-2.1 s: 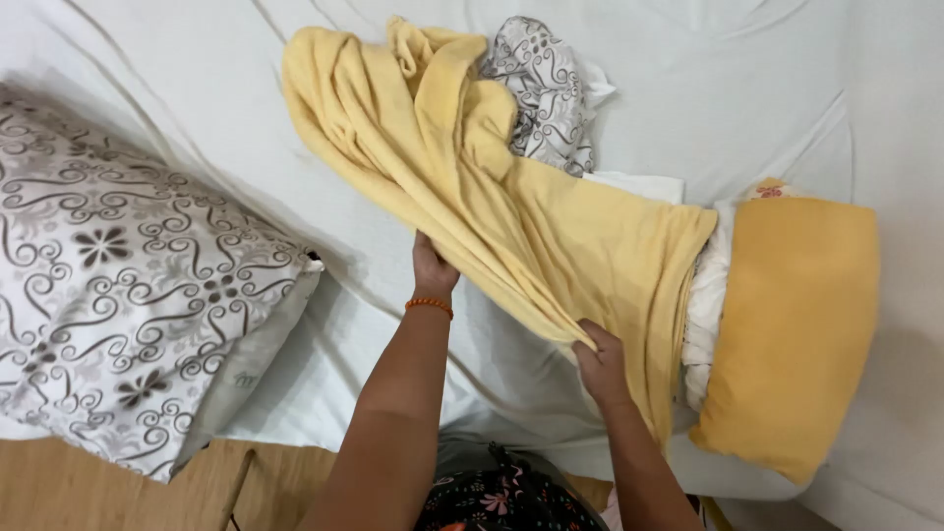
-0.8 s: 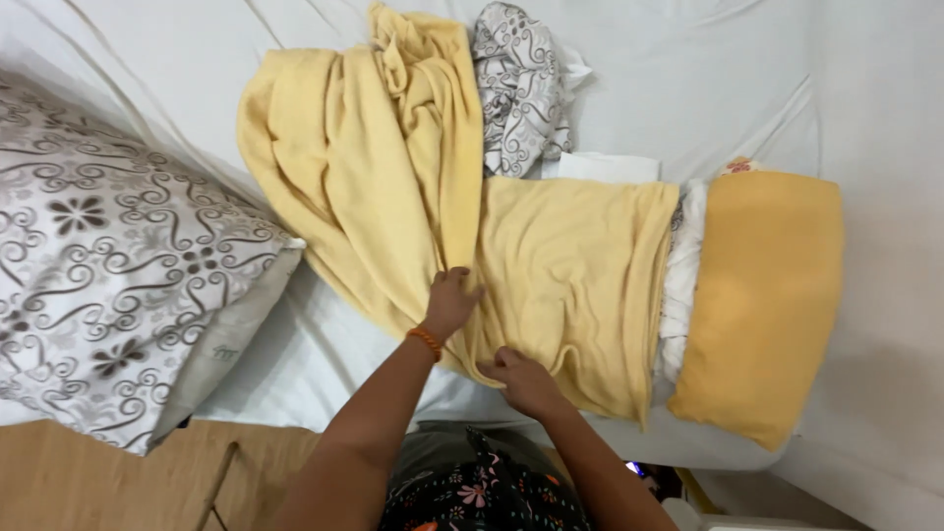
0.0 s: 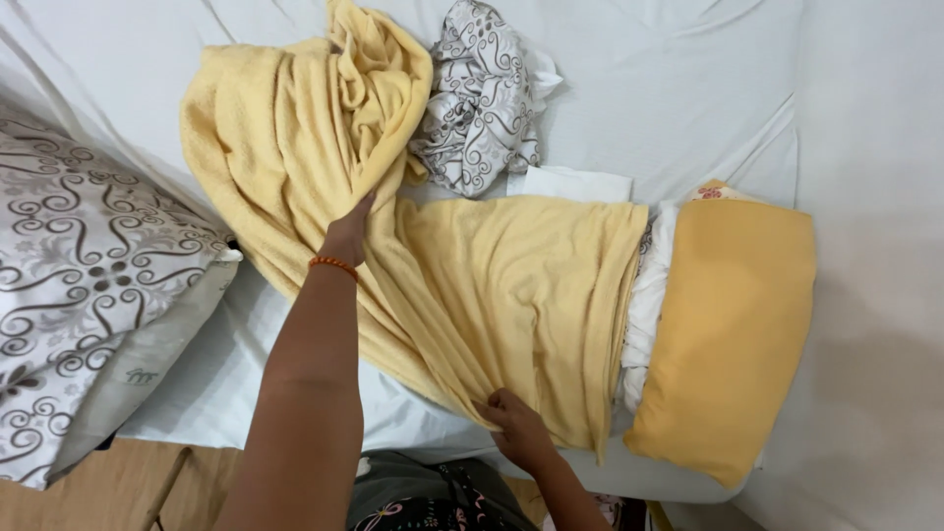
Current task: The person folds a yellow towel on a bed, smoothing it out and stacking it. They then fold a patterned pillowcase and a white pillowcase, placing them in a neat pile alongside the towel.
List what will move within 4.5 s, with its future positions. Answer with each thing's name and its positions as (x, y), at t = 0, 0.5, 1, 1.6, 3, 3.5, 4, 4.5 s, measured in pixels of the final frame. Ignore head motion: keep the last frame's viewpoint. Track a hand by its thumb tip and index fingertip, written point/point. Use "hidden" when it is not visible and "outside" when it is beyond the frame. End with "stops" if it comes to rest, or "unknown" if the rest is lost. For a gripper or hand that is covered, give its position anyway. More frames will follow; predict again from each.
pale yellow towel: (406, 258) (380, 273) (372, 280) (382, 286) (394, 314) (371, 299) (99, 402) (294, 372)
left hand: (371, 192)/(363, 212) (183, 253)/(209, 244) (342, 342)/(311, 346) (338, 331)/(345, 328) (345, 361)/(363, 350) (263, 312)/(298, 296) outside (87, 380)/(181, 354)
right hand: (497, 433)/(475, 407) (456, 436)/(424, 407) (437, 438)/(414, 417) (434, 303)/(426, 296) (464, 305)/(481, 304) (436, 237)/(421, 242) (560, 351)/(503, 139) (481, 380)/(461, 338)

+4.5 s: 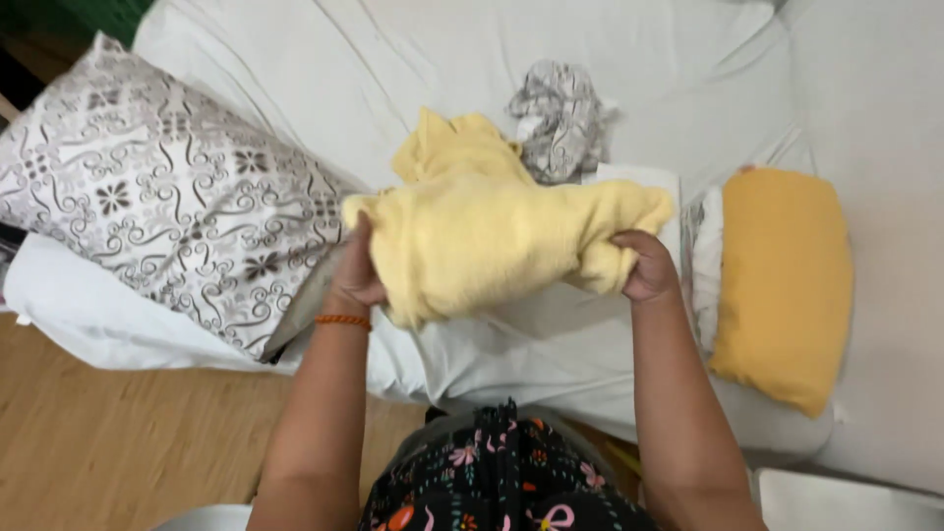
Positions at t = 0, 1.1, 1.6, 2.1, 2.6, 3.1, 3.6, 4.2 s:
pale yellow towel: (487, 229) (453, 41) (469, 254) (461, 253) (406, 47) (465, 219) (462, 258) (450, 166)
left hand: (371, 208)/(417, 209) outside (434, 369)/(434, 376) (442, 363)/(426, 385) outside (437, 332)/(438, 348) (449, 391)/(441, 396) (368, 243)/(370, 221)
right hand: (616, 239)/(595, 220) outside (590, 355)/(590, 352) (549, 346)/(580, 354) outside (585, 299)/(578, 301) (579, 340)/(583, 343) (590, 197)/(566, 164)

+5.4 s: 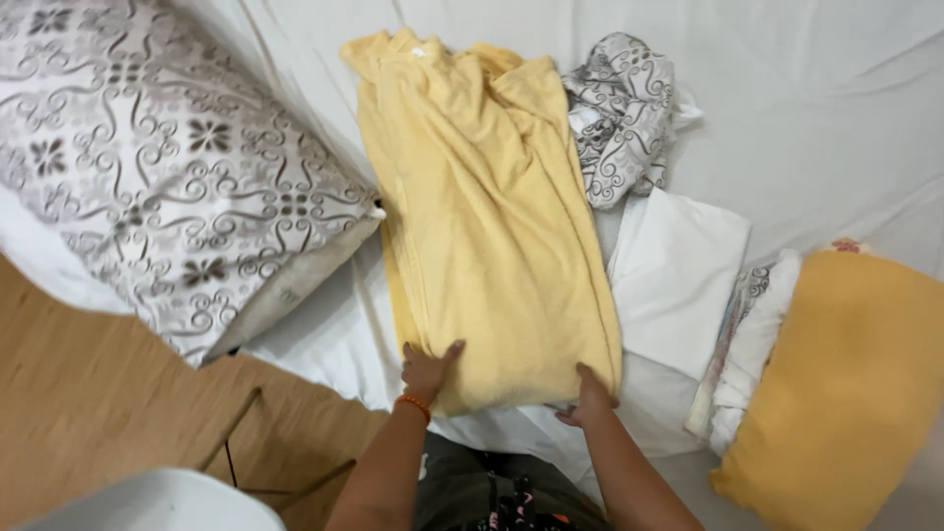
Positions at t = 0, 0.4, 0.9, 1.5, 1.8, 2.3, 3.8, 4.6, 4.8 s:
pale yellow towel: (491, 236) (484, 234) (580, 266) (561, 279) (561, 279) (566, 288) (558, 255) (546, 252) (537, 229)
left hand: (457, 343)/(406, 346) (464, 336)/(469, 344) (584, 409)/(576, 385) (544, 379)/(532, 358) (471, 290)/(460, 268) (467, 204)/(448, 155) (532, 96)/(529, 81) (490, 192)/(499, 169) (473, 121)/(464, 91)
right hand: (581, 361)/(602, 397) (538, 349)/(525, 345) (689, 374)/(699, 338) (606, 425)/(607, 389) (563, 364)/(563, 344) (505, 303)/(511, 285) (589, 190)/(588, 198) (574, 161)/(581, 150) (590, 113)/(617, 82)

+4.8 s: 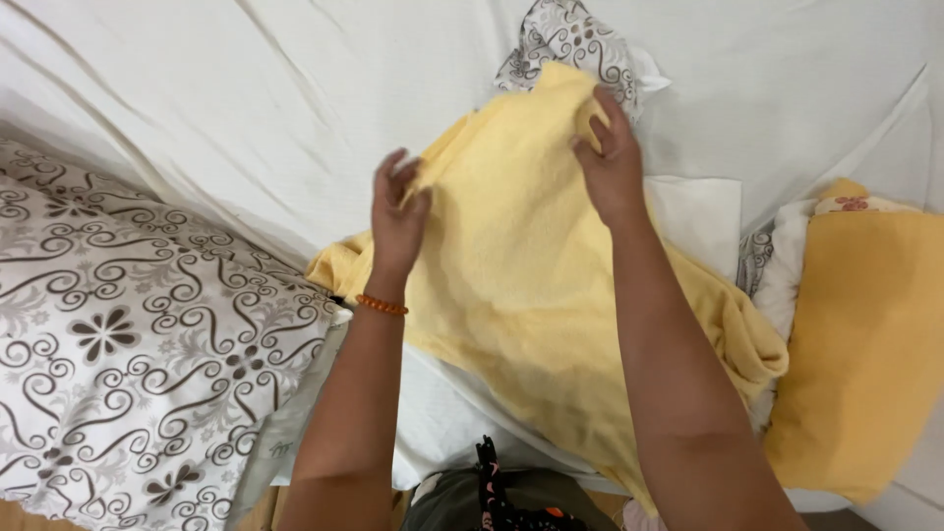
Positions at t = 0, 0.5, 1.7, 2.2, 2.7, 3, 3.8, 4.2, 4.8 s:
pale yellow towel: (538, 280) (554, 278) (572, 325) (592, 326) (643, 340) (617, 333) (604, 340) (587, 337) (522, 282)
left hand: (430, 191)/(405, 151) (418, 265)/(397, 256) (553, 401)/(535, 358) (629, 459)/(630, 418) (753, 498)/(742, 437) (754, 504)/(747, 439) (719, 468)/(714, 418) (695, 473)/(694, 414) (514, 351)/(521, 318)
right hand: (574, 141)/(601, 93) (497, 365)/(504, 317) (673, 408)/(686, 386) (730, 397)/(785, 379) (850, 399)/(857, 388) (785, 412)/(811, 396) (730, 404)/(726, 380) (761, 351)/(746, 330) (576, 361)/(596, 316)

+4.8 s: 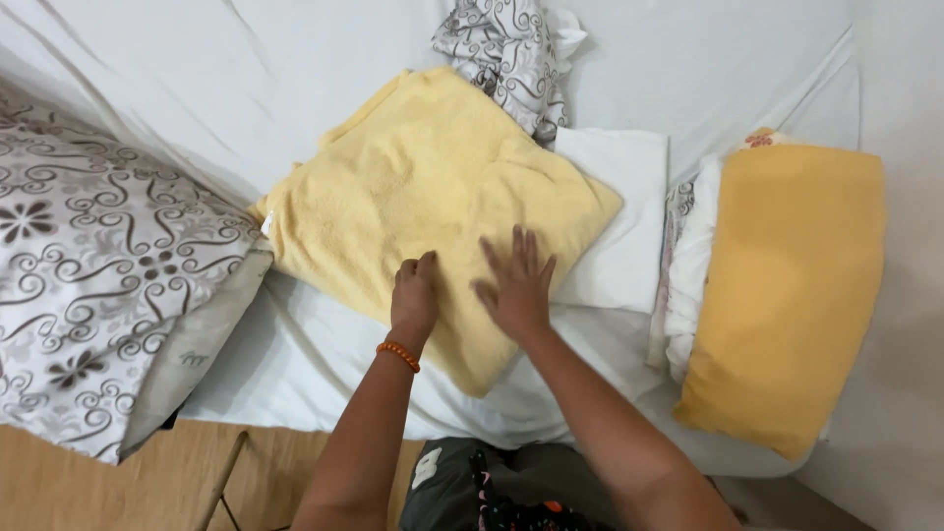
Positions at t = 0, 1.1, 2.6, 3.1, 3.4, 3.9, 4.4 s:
pale yellow towel: (435, 221) (442, 219) (472, 264) (447, 251) (445, 252) (445, 252) (434, 248)
left hand: (425, 285)/(431, 252) (483, 285)/(467, 253) (407, 287)/(416, 277) (392, 303)/(347, 276) (378, 299)/(348, 263) (384, 285)/(347, 261) (401, 364)/(399, 378)
right hand: (474, 284)/(490, 239) (487, 300)/(504, 261) (440, 297)/(496, 257) (398, 282)/(409, 243) (431, 253)/(443, 213) (442, 251)/(457, 215) (454, 334)/(476, 317)

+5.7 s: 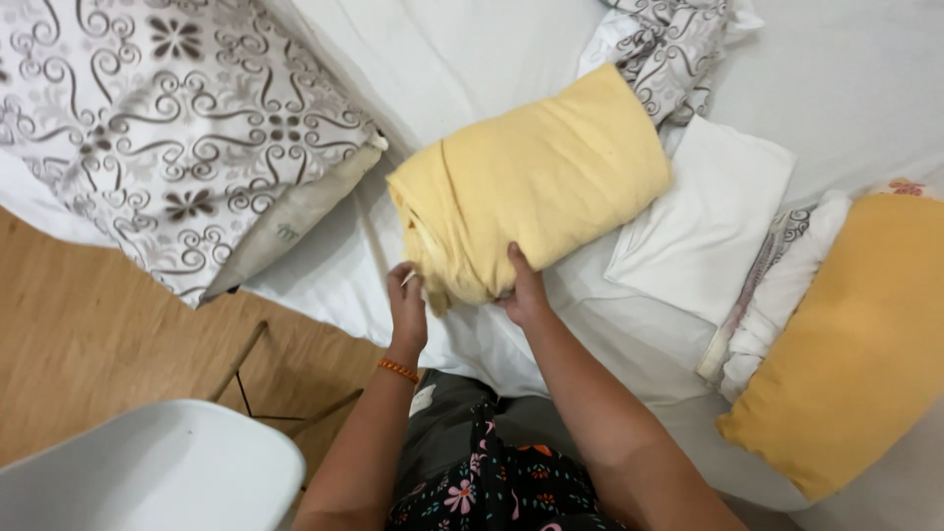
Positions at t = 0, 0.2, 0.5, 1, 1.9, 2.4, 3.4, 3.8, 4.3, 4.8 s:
pale yellow towel: (528, 184) (531, 181) (530, 174) (529, 182) (531, 193) (533, 185) (548, 196) (563, 215) (587, 241) (700, 278)
left hand: (418, 275)/(410, 264) (445, 237)/(401, 243) (445, 255)/(445, 241) (409, 215)/(399, 225) (406, 250)/(416, 259) (423, 203)/(403, 184) (471, 245)/(484, 244) (512, 292)/(518, 280) (515, 309)/(519, 302) (662, 320)/(665, 303)
right hand: (514, 243)/(517, 245) (513, 243)/(517, 251) (490, 255)/(494, 255) (486, 271)/(490, 261) (459, 318)/(457, 308) (525, 276)/(538, 300) (574, 286)/(551, 271) (625, 325)/(572, 303) (641, 333)/(644, 315) (782, 379)/(760, 343)

